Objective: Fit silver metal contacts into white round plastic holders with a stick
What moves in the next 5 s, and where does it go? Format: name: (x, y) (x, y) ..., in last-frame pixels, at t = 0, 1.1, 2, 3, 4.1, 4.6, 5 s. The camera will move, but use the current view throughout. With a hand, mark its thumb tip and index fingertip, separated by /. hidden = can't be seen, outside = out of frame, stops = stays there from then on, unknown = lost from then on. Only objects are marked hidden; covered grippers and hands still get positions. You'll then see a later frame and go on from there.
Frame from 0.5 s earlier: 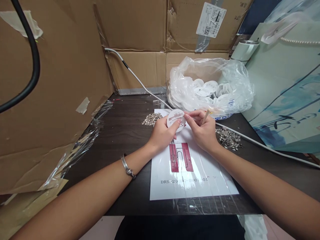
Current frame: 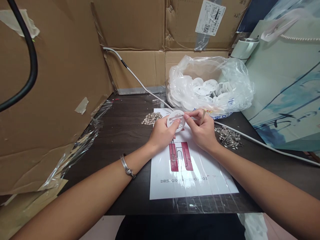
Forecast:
thin wooden stick: (202, 118) (202, 115) (201, 113) (191, 118) (192, 120) (192, 120) (191, 117)
left hand: (181, 119)/(182, 122) (182, 120)/(181, 126) (182, 121)/(180, 121) (188, 122)/(181, 120) (185, 119)/(180, 125) (185, 121)/(180, 123) (182, 117)/(179, 123)
right hand: (184, 116)/(185, 119) (185, 115)/(187, 118) (182, 117)/(186, 121) (189, 114)/(199, 128) stops

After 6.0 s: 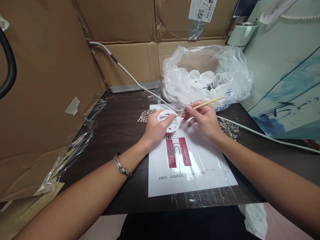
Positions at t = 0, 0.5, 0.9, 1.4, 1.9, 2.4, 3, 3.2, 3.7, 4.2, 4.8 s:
thin wooden stick: (200, 106) (198, 107) (196, 107) stops
left hand: (177, 115)/(173, 118) (172, 114)/(172, 121) stops
right hand: (185, 106)/(186, 111) (182, 107)/(184, 112) (180, 108)/(184, 112) (181, 107)/(184, 112) (181, 107)/(185, 113) (180, 107)/(184, 113) (177, 111)/(180, 116) (180, 108)/(182, 114) (180, 108)/(182, 114) (180, 109)/(181, 114) (178, 112)/(181, 117)

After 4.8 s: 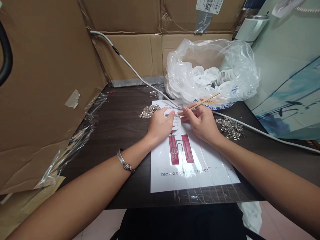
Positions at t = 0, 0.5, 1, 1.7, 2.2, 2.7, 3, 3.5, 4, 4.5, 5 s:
thin wooden stick: (198, 104) (203, 102) (225, 109) (201, 111) (202, 111) (195, 116) (194, 115) (199, 109) (196, 111) (195, 112) (209, 107)
small silver metal contact: hidden hidden hidden (186, 118) (184, 118) (181, 120) (179, 120) hidden hidden hidden hidden
left hand: (174, 111)/(174, 118) (175, 110)/(174, 117) (176, 110)/(175, 119) (177, 110)/(176, 118) (177, 111)/(177, 119) (179, 111)/(177, 119) (180, 111)/(178, 119) (178, 109)/(178, 116) (178, 107)/(178, 113) (184, 113)/(180, 114) (178, 110)/(176, 115)
right hand: (182, 108)/(185, 113) (190, 101)/(189, 108) (228, 117)/(218, 119) (191, 113)/(191, 117) (185, 117)/(183, 118) (184, 121)/(182, 124) (181, 122)/(181, 122) (183, 114)/(184, 112) (182, 120)/(187, 127) (180, 121)/(188, 128) (201, 98)/(189, 112)

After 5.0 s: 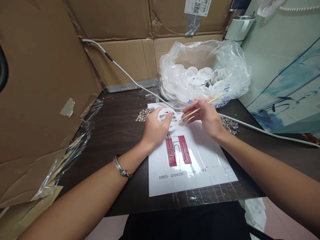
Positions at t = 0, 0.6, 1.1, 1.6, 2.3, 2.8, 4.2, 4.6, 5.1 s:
thin wooden stick: (202, 107) (199, 107) (196, 109) (197, 109) (196, 109) (197, 112) (197, 113) (196, 117) (203, 111)
left hand: (173, 113)/(172, 117) (173, 116)/(172, 117) (172, 117)/(170, 118) (171, 117)/(170, 118) (172, 118)/(171, 119) (172, 119)/(171, 121) (173, 120)/(170, 122) (172, 119)/(169, 121) (174, 114)/(173, 111)
right hand: (194, 99)/(184, 113) (181, 109)/(183, 113) (179, 111)/(180, 117) (182, 108)/(184, 115) (181, 110)/(181, 119) (180, 116)/(181, 122) (180, 117)/(180, 124) (180, 120)/(177, 125) (187, 108)/(184, 112)

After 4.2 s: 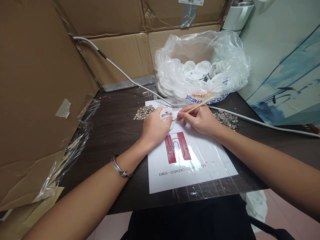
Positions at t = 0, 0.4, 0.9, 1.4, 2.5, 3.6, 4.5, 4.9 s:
white round plastic holder: (166, 119) (167, 119) (165, 114) (171, 109) (169, 106) (170, 108) (170, 108) (167, 107)
thin wooden stick: (194, 108) (194, 112) (201, 106) (202, 111) (183, 106) (180, 102) (185, 106) (187, 106)
left hand: (171, 116)/(168, 119) (170, 116)/(167, 118) (171, 110)/(170, 108) (176, 106)/(172, 102) (183, 114)/(168, 93) (182, 117)/(171, 96) (179, 115)/(169, 95) (176, 114)/(168, 96)
right hand: (177, 114)/(178, 121) (177, 116)/(175, 122) (184, 104)/(182, 108) (182, 109)/(182, 108) (192, 103)/(185, 84) (185, 105)/(180, 97) (185, 108)/(191, 103) (186, 108)/(195, 105)

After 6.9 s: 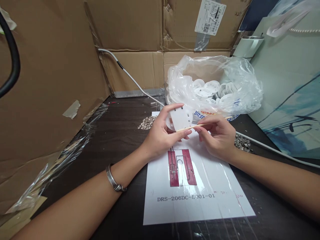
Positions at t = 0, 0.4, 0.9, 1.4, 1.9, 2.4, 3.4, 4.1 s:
white round plastic holder: (180, 119) (180, 118) (180, 119) (181, 119) (181, 119) (180, 120) (179, 127) (181, 127)
thin wooden stick: (195, 125) (194, 126) (194, 125) (194, 124) (193, 124) (193, 127) (193, 126) (194, 118)
left hand: (194, 133)/(183, 106) (194, 132)/(185, 107) (194, 131)/(187, 107) (192, 130)/(187, 108) (190, 129)/(188, 110) (190, 134)/(183, 107) (182, 119)/(185, 120) (182, 123)/(188, 117)
right hand: (194, 128)/(199, 126) (194, 129)/(200, 126) (193, 127)/(199, 126) (191, 126)/(198, 125) (191, 126)/(197, 125) (192, 128)/(198, 128) (193, 126)/(199, 126) (195, 118)/(198, 122)

